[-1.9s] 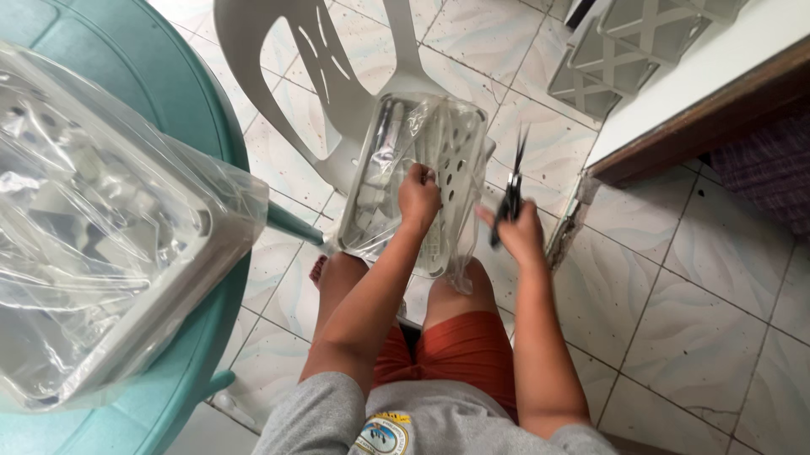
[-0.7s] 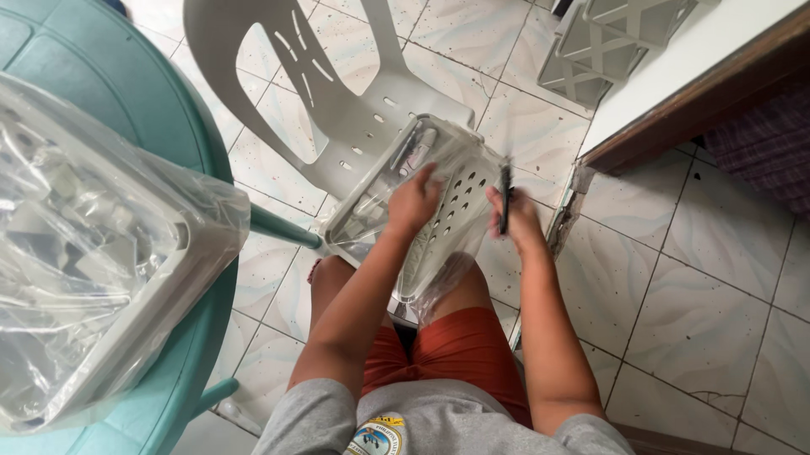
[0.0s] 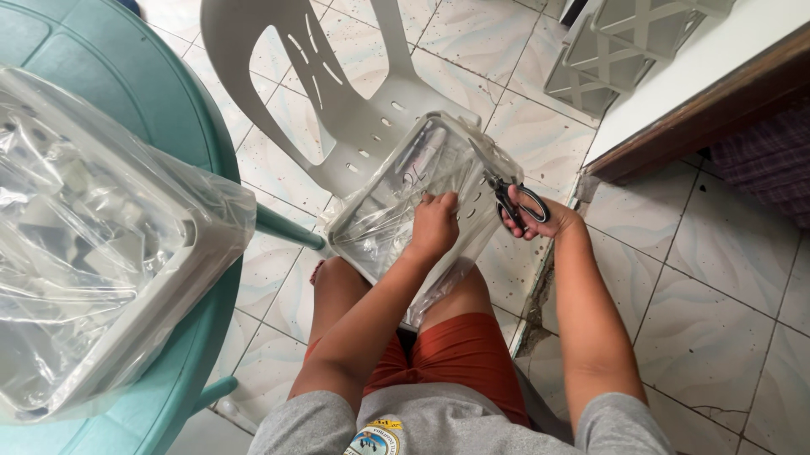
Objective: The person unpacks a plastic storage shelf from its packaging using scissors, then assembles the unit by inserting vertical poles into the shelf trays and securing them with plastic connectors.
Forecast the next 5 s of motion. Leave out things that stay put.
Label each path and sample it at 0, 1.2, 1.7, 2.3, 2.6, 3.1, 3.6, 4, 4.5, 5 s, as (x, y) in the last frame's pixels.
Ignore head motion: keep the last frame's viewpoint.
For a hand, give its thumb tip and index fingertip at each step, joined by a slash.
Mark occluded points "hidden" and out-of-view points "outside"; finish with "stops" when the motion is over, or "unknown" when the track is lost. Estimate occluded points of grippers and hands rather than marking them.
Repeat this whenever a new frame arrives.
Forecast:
black-handled scissors: (501, 192) (515, 197) (485, 113) (536, 95) (528, 105) (502, 162) (519, 181) (536, 196) (515, 186) (536, 186)
pair of gray perforated trays: (418, 202) (418, 202) (420, 213) (433, 204) (434, 199) (421, 205) (424, 211) (420, 203) (406, 195) (412, 186)
large clear plastic wrapper: (421, 205) (413, 203) (407, 214) (411, 201) (411, 196) (402, 208) (403, 212) (400, 204) (385, 186) (380, 179)
left hand: (449, 211)/(456, 203) (379, 171)/(390, 173) (420, 169)/(410, 157) (359, 147)/(358, 152) (363, 147)/(325, 129) (386, 150)/(384, 148) (363, 162)/(366, 156) (409, 167)/(403, 147) (487, 221)/(488, 214) (471, 203)/(472, 193)
right hand: (513, 187)/(509, 219) (508, 209)/(520, 205) (477, 132)/(492, 125) (526, 121)/(543, 117) (506, 134)/(523, 129) (502, 180)/(519, 176) (508, 199)/(522, 189) (516, 200)/(527, 199) (494, 193)/(506, 193) (514, 192)/(519, 194)

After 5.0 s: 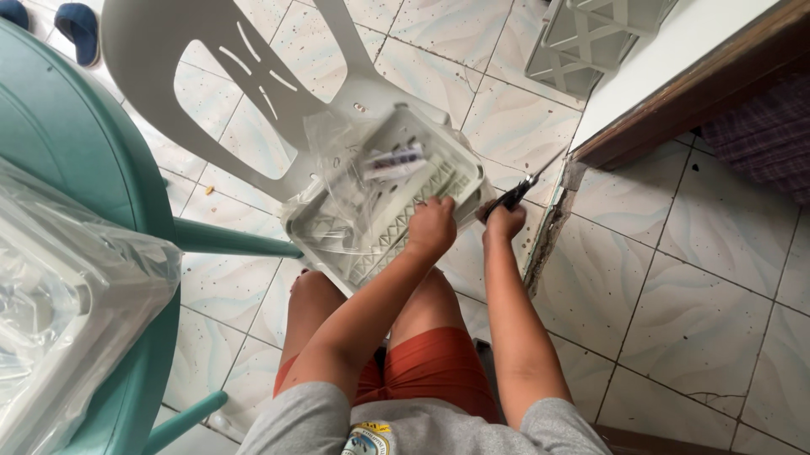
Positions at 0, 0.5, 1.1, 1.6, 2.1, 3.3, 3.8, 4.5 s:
black-handled scissors: (516, 193) (504, 202) (501, 210) (494, 196) (522, 222) (534, 182) (526, 195) (546, 217)
pair of gray perforated trays: (386, 200) (388, 198) (385, 205) (387, 208) (398, 212) (416, 163) (421, 169) (437, 180)
large clear plastic wrapper: (354, 192) (356, 199) (355, 201) (350, 225) (352, 228) (349, 195) stops
left hand: (446, 217)/(447, 206) (451, 225)/(454, 216) (458, 231)/(452, 219) (331, 208)/(317, 179) (291, 209)/(301, 213) (304, 180)/(326, 172) (303, 192)/(317, 186) (290, 165)/(292, 173)
right hand: (494, 200)/(499, 202) (483, 213)/(489, 216) (490, 201)/(484, 212) (467, 198)/(474, 197) (497, 220)/(501, 214) (501, 193)/(506, 184) (494, 206)/(500, 195) (532, 197)/(522, 185)

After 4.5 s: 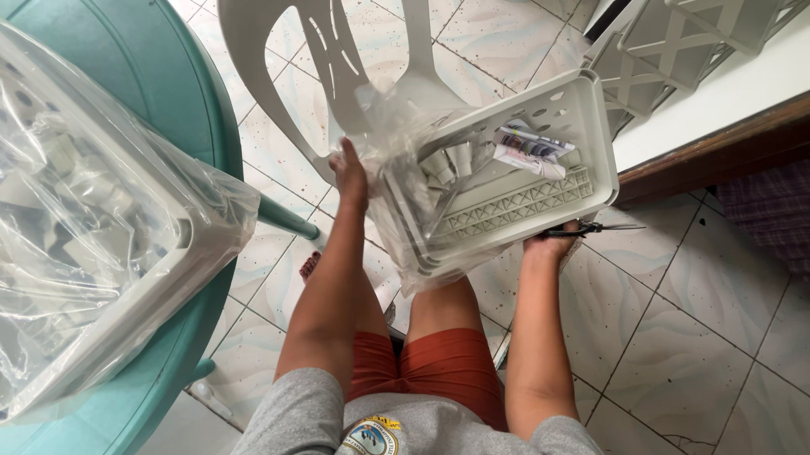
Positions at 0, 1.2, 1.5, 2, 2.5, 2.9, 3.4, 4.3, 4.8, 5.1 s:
black-handled scissors: (583, 229) (555, 248) (536, 221) (477, 216) (410, 202) (431, 221) (396, 181) (551, 229) (539, 218) (571, 229)
pair of gray perforated trays: (496, 173) (497, 168) (468, 153) (457, 160) (457, 160) (457, 160) (457, 160) (457, 160) (463, 165) (508, 166)
large clear plastic wrapper: (399, 177) (428, 142) (412, 138) (407, 140) (404, 137) (395, 137) (398, 133) (389, 131) (390, 146) (410, 136)
left hand: (349, 137)/(344, 147) (402, 181)/(395, 182) (395, 177)/(385, 191) (389, 181)/(383, 190) (392, 179)/(385, 181) (361, 159)/(356, 167) (370, 167)/(368, 173) (369, 188)/(342, 160) (370, 225)/(363, 210) (356, 211)/(354, 197)
right hand: (573, 208)/(564, 196) (550, 219)/(541, 206) (519, 212)/(515, 207) (474, 247)/(500, 211) (415, 232)/(436, 198) (429, 255)/(455, 220) (389, 210)/(395, 199) (520, 211)/(525, 224) (513, 200)/(512, 201) (559, 213)/(552, 205)

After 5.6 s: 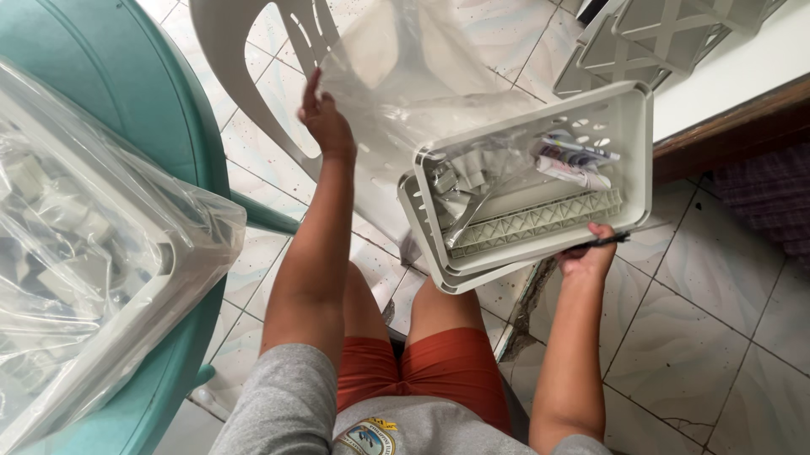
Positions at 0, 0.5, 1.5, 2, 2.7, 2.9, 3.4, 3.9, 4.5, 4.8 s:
black-handled scissors: (607, 240) (605, 215) (470, 212) (456, 216) (334, 224) (308, 202) (339, 173) (319, 226) (308, 233) (299, 238)
pair of gray perforated trays: (532, 182) (540, 142) (413, 141) stops
large clear plastic wrapper: (411, 107) (371, 162) (405, 268) stops
small clear bag of connectors: (468, 177) (468, 177) (468, 177) (386, 149) (299, 103) (277, 138) (280, 167) (300, 180) (331, 249) (377, 257)
left hand: (328, 91)/(320, 74) (376, 212)/(367, 198) (436, 231)/(425, 218) (391, 178)/(392, 176) (291, 127)/(292, 120) (271, 165)/(271, 157) (283, 192)/(290, 184) (264, 194)/(275, 198) (315, 184)/(314, 189) (368, 205)/(336, 188)
right hand: (593, 225)/(589, 220) (593, 201)/(591, 188) (458, 234)/(481, 221) (448, 241)/(456, 232) (345, 245)/(348, 232) (306, 218)/(319, 203) (329, 202)/(335, 185) (326, 222)/(332, 213) (369, 229)/(369, 211) (415, 209)/(417, 210)

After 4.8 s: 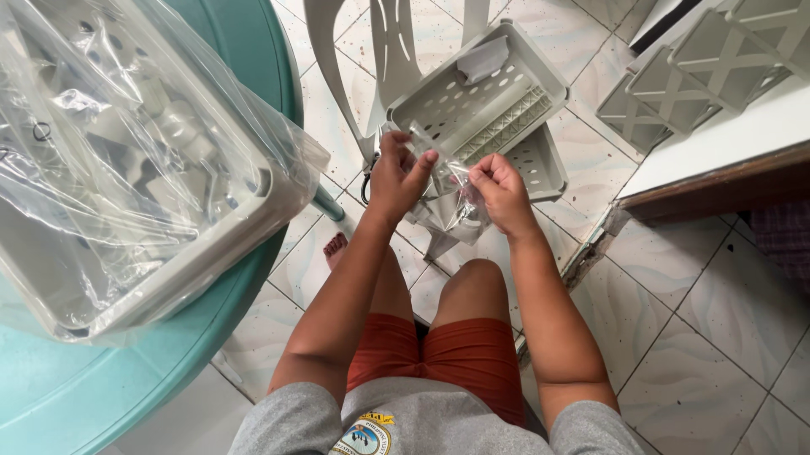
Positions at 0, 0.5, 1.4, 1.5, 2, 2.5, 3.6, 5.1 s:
black-handled scissors: (371, 171) (371, 171) (385, 199) (387, 202) (523, 239) (532, 248) (487, 231) (399, 177)
small clear bag of connectors: (448, 190) (360, 145) (382, 157) (395, 149) (418, 181) (454, 215) (446, 223) (439, 178)
left hand: (436, 157)/(407, 141) (345, 148)/(340, 143) (349, 147)/(352, 148) (352, 141)/(352, 128) (418, 140)/(421, 135) (460, 183)/(462, 183) (478, 179)/(481, 174) (407, 153)/(398, 142)
right hand: (474, 171)/(475, 173) (426, 181)/(423, 182) (370, 181)/(376, 181) (385, 190)/(389, 194) (508, 266)/(514, 222) (503, 263)/(517, 209) (471, 240)/(487, 189) (456, 198)/(456, 189)

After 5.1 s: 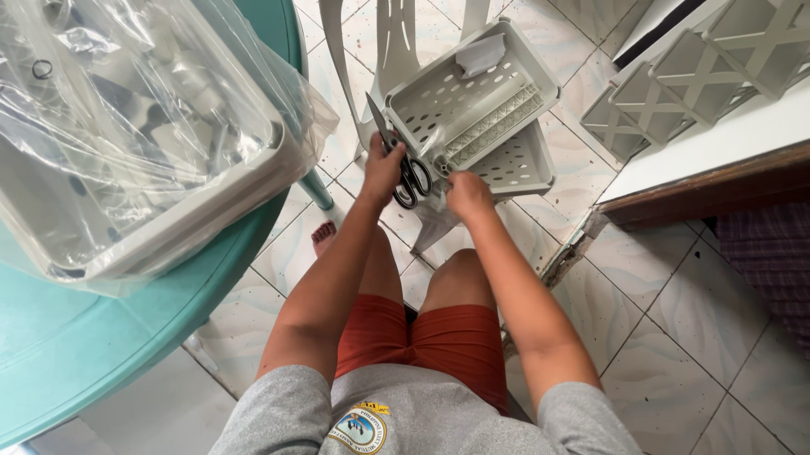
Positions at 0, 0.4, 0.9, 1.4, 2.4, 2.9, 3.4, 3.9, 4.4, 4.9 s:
black-handled scissors: (397, 158) (387, 154) (412, 191) (436, 144) (456, 86) (445, 108) (414, 82) (408, 133) (334, 97) (195, 109)
small clear bag of connectors: (433, 167) (444, 148) (437, 152) (475, 133) (478, 123) (487, 111) (462, 89) (443, 98) (438, 72) (266, 52)
large plastic-wrapped tray stack: (133, 116) (133, 116) (133, 116) (133, 116) (133, 116) (133, 116) (133, 116) (133, 116) (91, 98) outside
left hand: (402, 142)/(395, 131) (379, 126)/(371, 116) (418, 173)/(416, 171) (454, 144)/(449, 135) (447, 101)/(455, 85) (451, 125)/(450, 103) (422, 89)/(415, 74) (419, 115)/(411, 105) (351, 94)/(319, 73) (189, 77)/(173, 71)
right hand: (448, 190)/(449, 181) (438, 177)/(461, 146) (456, 172)/(455, 157) (483, 150)/(485, 130) (488, 147)/(498, 138) (494, 122)/(497, 107) (488, 137)/(492, 130) (463, 137)/(474, 120) (448, 110)/(465, 100) (317, 61)/(314, 50)

